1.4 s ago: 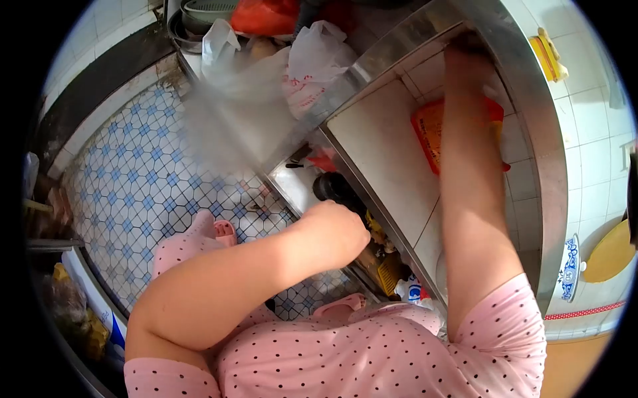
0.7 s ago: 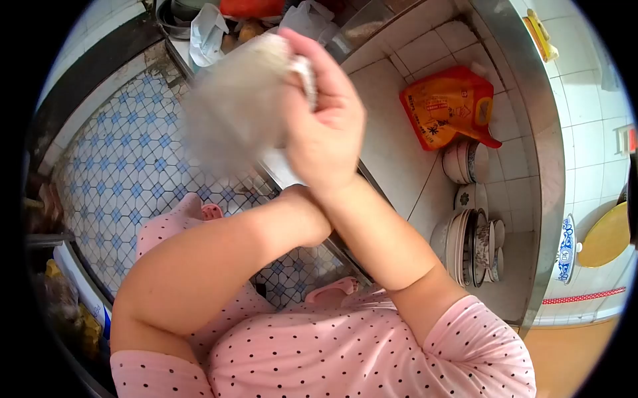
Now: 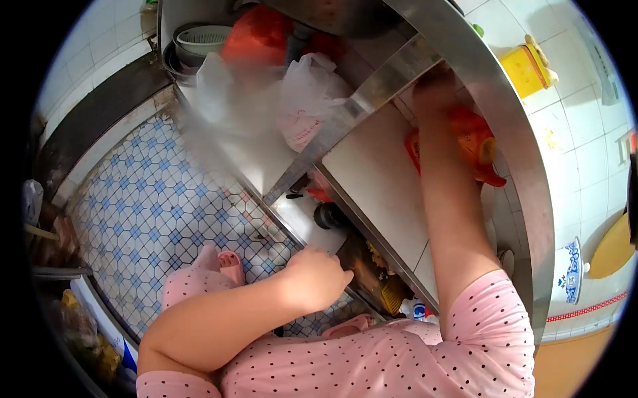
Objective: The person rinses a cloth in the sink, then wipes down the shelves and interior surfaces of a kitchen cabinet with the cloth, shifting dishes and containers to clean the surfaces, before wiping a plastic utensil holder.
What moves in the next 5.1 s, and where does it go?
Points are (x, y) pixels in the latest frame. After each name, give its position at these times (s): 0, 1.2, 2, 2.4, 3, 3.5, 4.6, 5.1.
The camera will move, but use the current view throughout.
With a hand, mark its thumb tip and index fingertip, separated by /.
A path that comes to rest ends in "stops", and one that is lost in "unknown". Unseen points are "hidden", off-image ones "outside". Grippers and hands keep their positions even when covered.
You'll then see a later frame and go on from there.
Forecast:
off-white cleaning cloth: hidden (362, 210) (389, 213) (424, 270) (426, 269) (434, 314) (392, 240) (351, 186)
stack of plates and patterned dishes: (498, 254) (498, 254) (498, 254) (498, 254) (498, 254) (498, 316) (453, 220) (404, 176)
left hand: (327, 295)/(339, 276) (318, 306)/(331, 282) (334, 281)/(344, 264) (384, 276)/(395, 261) (414, 289)/(432, 281) (460, 291)/(459, 276) (414, 206)/(412, 192) (358, 137)/(360, 133)
right hand: (447, 66)/(437, 58) (382, 220)/(372, 203) (367, 259)/(389, 227) (401, 304)/(424, 278) (460, 329)/(462, 326) (492, 315)/(485, 303) (462, 233)/(460, 219) (435, 182)/(426, 172)

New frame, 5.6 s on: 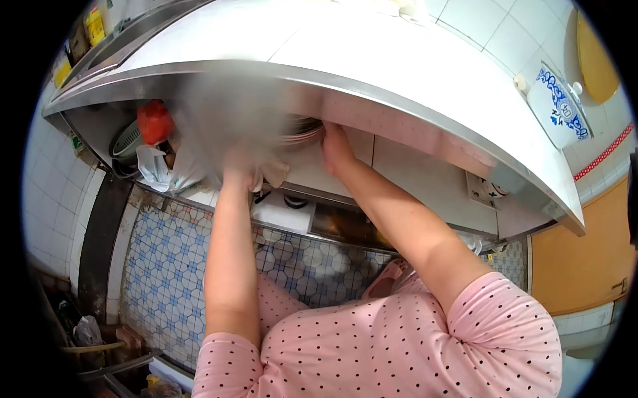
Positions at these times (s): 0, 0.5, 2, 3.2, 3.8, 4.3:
off-white cleaning cloth: (270, 173) (298, 189) hidden (461, 235) (313, 194) (354, 197)
left hand: (251, 133)/(253, 128) (290, 160)/(288, 152) (365, 166)/(370, 149) (443, 239)/(445, 232) (312, 202)/(312, 205) (362, 212)/(367, 206)
right hand: (310, 125)/(318, 116) (358, 176)/(357, 159) (466, 204)/(460, 201) (497, 198)/(492, 192) (462, 197)/(456, 194) (400, 215)/(396, 212)

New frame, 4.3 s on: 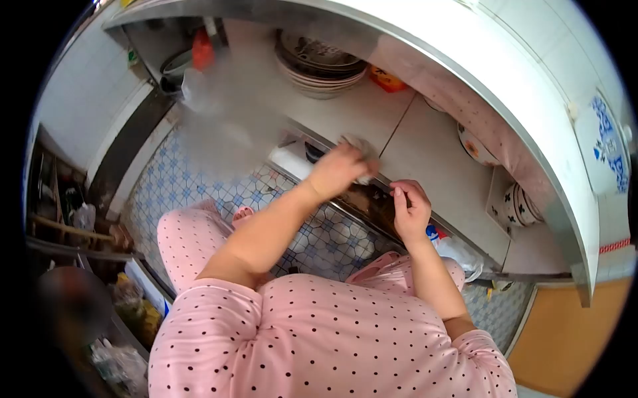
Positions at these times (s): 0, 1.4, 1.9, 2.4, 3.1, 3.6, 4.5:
off-white cleaning cloth: (358, 155) (316, 227) (352, 252) (368, 272) (348, 275) (379, 265) (353, 281)
yellow plastic utensil holder: (395, 219) (395, 219) (395, 219) (395, 219) (391, 215) (384, 243) (398, 274)
left hand: (361, 173)/(368, 169) (318, 228)/(310, 219) (352, 252)/(345, 242) (369, 274)/(362, 264) (350, 279)/(345, 270) (391, 279)/(401, 266) (342, 269)/(355, 261)
right hand: (396, 189)/(394, 184) (350, 251)/(348, 246) (390, 270)/(391, 253) (401, 236)/(404, 222) (389, 233)/(393, 211) (396, 262)/(390, 241) (414, 284)/(396, 290)

